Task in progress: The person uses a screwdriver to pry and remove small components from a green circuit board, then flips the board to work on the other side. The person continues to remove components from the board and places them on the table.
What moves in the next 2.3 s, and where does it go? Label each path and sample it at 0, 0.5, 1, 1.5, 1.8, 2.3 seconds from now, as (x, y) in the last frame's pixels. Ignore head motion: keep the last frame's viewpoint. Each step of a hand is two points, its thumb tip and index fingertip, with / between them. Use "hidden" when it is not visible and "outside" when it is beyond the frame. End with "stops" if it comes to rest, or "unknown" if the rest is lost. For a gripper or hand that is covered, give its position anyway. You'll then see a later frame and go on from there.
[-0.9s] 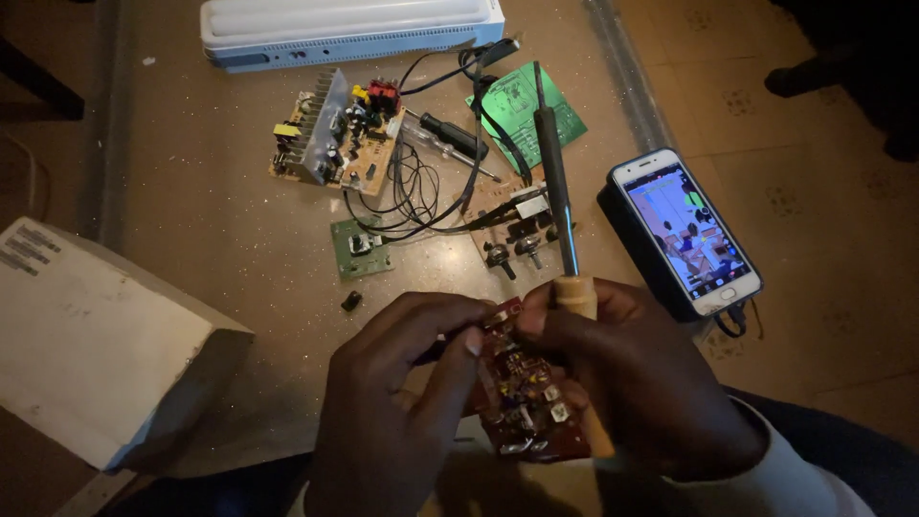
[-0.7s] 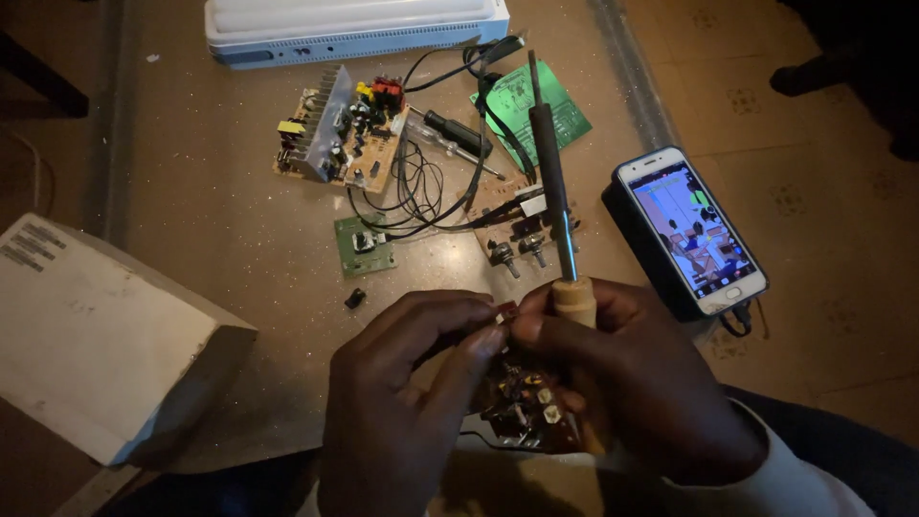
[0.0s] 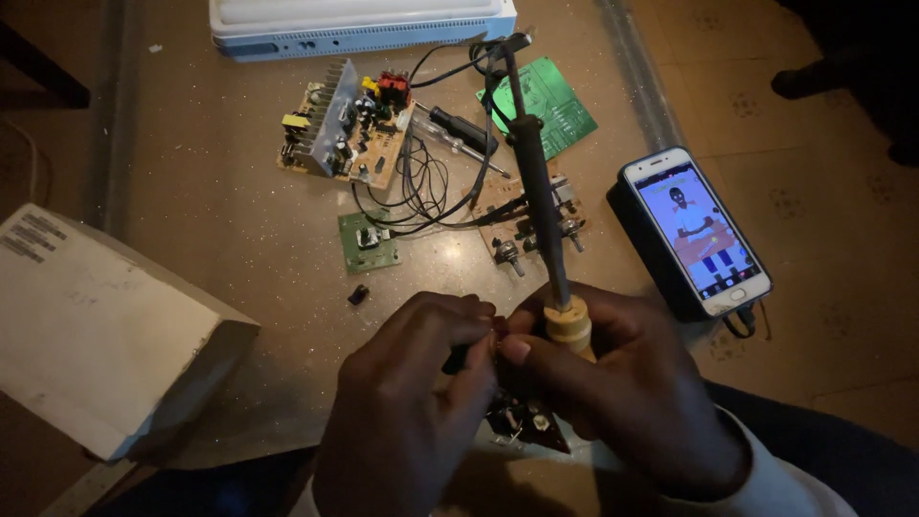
soldering iron with wooden handle: (554, 261) (565, 259) (588, 248) (585, 254) (584, 254) (611, 248)
reddish-brown circuit board: (520, 396) (528, 399) (530, 374) (516, 386) (511, 390) (513, 349)
left hand: (491, 346)/(489, 330) (486, 335)/(493, 340) (493, 319)/(493, 281) (498, 319)/(502, 296) (480, 318)/(502, 300) (488, 299)/(478, 249)
right hand: (503, 344)/(512, 351) (514, 337)/(517, 345) (523, 321)/(533, 329) (526, 333)/(524, 332) (522, 333)/(526, 329) (523, 317)/(536, 325)

